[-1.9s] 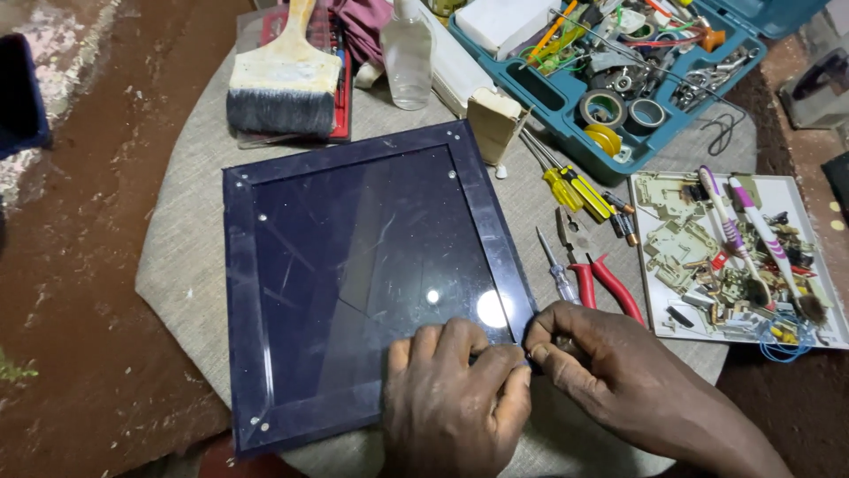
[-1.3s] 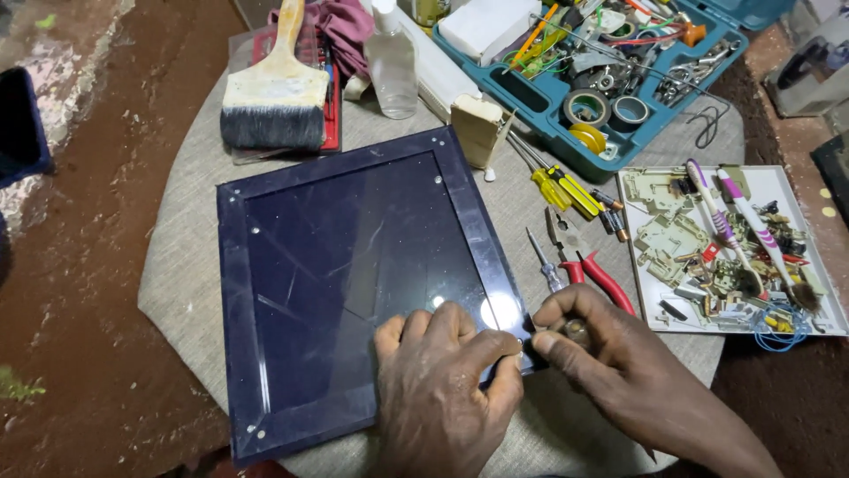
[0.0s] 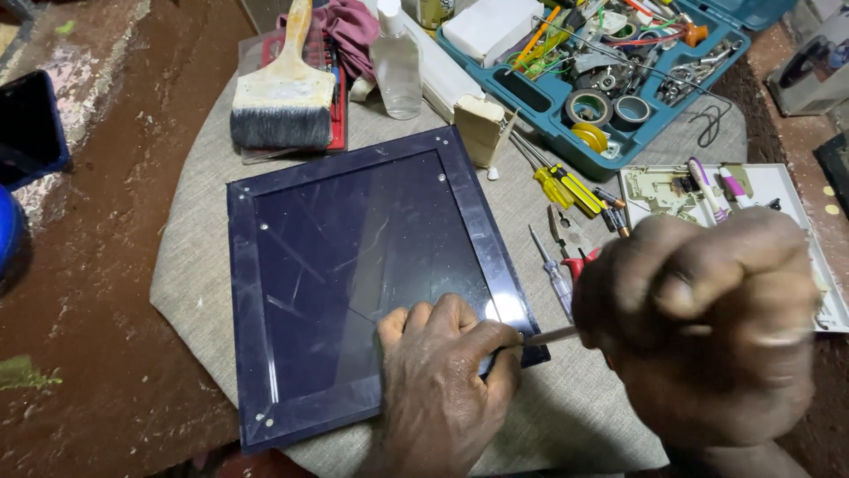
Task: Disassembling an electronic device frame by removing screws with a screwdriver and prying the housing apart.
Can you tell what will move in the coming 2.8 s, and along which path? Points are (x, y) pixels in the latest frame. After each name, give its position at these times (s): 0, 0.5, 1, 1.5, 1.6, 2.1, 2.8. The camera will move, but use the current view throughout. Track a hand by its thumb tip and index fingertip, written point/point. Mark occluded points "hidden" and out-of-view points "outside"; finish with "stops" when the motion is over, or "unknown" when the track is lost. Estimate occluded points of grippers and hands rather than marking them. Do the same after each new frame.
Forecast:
clear-handled screwdriver: (590, 329) (607, 318) (591, 326) (609, 327) (617, 328) (629, 327) hidden
left hand: (517, 347)/(516, 347) (516, 346)/(524, 342) (521, 348)/(519, 347) (511, 348)/(518, 348) (511, 352)/(519, 350) (514, 358)/(519, 343) (493, 346)/(496, 340)
right hand: (751, 307)/(679, 303) (748, 295)/(718, 250) (699, 328)/(688, 269) (587, 364)/(668, 259) (576, 361)/(653, 261) (649, 329)/(726, 272) unknown

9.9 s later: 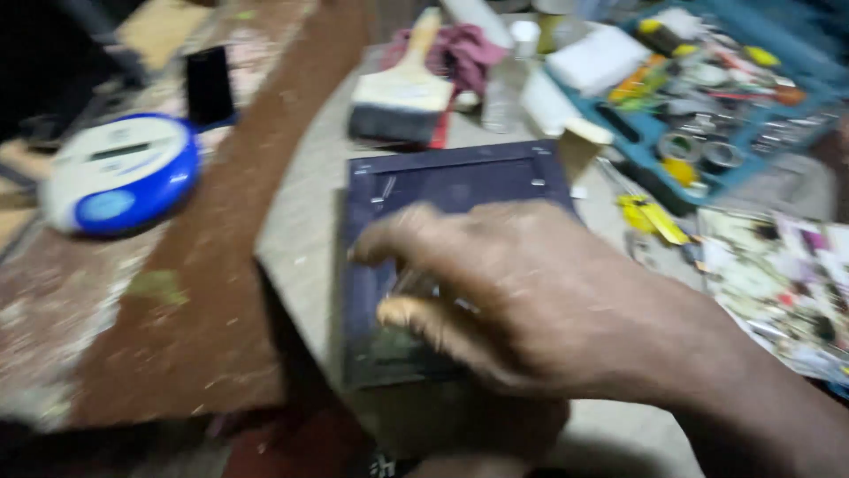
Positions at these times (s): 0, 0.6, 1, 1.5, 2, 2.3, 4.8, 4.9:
clear-handled screwdriver: (409, 285) (737, 381) (652, 381) (651, 385) (651, 385) (649, 385) (365, 365) (386, 358)
right hand: (402, 312)/(376, 256) (699, 366)/(694, 356) (610, 364)/(614, 357) (609, 368)/(614, 370) (608, 369)/(612, 367) (608, 370)/(613, 366) (377, 388)/(289, 302) (395, 384)/(320, 279)

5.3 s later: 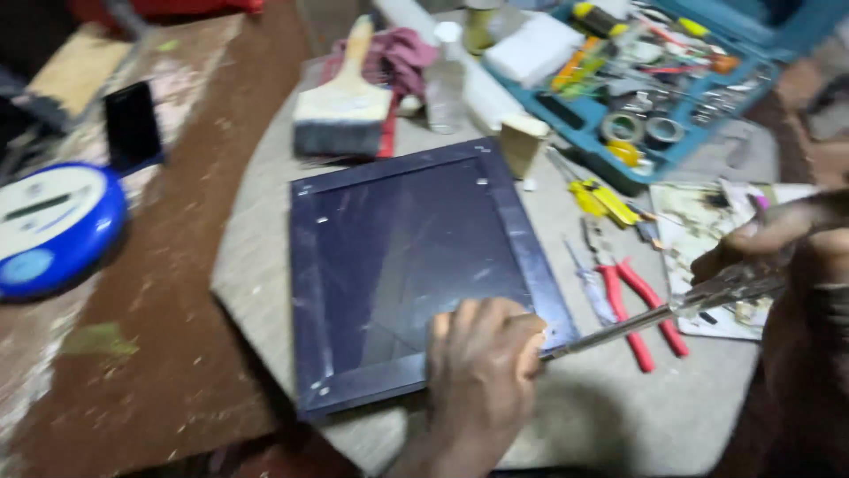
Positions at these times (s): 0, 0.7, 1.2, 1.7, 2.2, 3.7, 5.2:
clear-handled screwdriver: (679, 308) (702, 355) (706, 351) (617, 353) (611, 353) (648, 340) (653, 353)
left hand: (539, 344)/(545, 336) (551, 337)/(561, 328) (547, 341)/(556, 332) (534, 328)/(537, 323) (533, 323)/(529, 314) (556, 335)/(560, 323) (548, 328)/(558, 322)
right hand: (725, 266)/(773, 181) (745, 324)/(790, 281) (658, 343)/(653, 318) (565, 345)/(574, 350) (565, 342)/(570, 348) (613, 345)/(598, 325) (673, 379)/(677, 349)

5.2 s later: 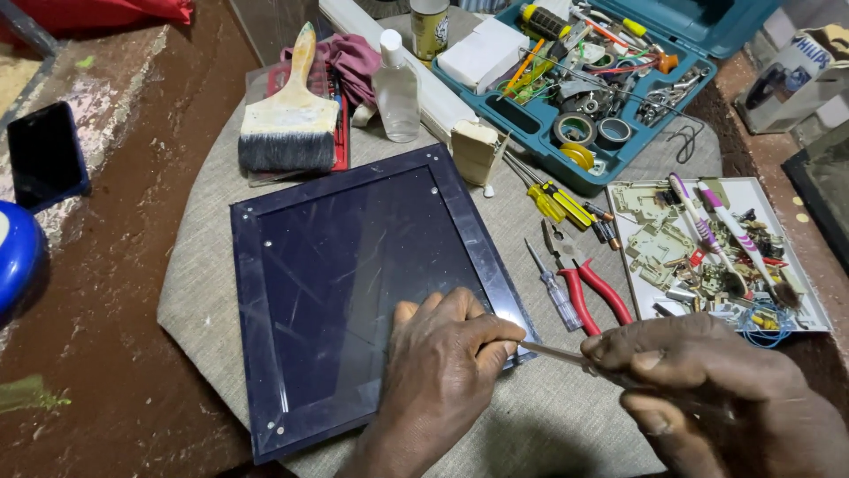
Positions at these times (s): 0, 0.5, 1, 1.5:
clear-handled screwdriver: (617, 372) (588, 362) (574, 361) (613, 363)
left hand: (516, 343)/(525, 336) (506, 353)/(502, 322) (514, 363)/(505, 340) (516, 362)/(509, 334)
right hand: (638, 397)/(639, 367) (578, 384)/(608, 340) (574, 369)/(604, 351) (627, 380)/(689, 364)

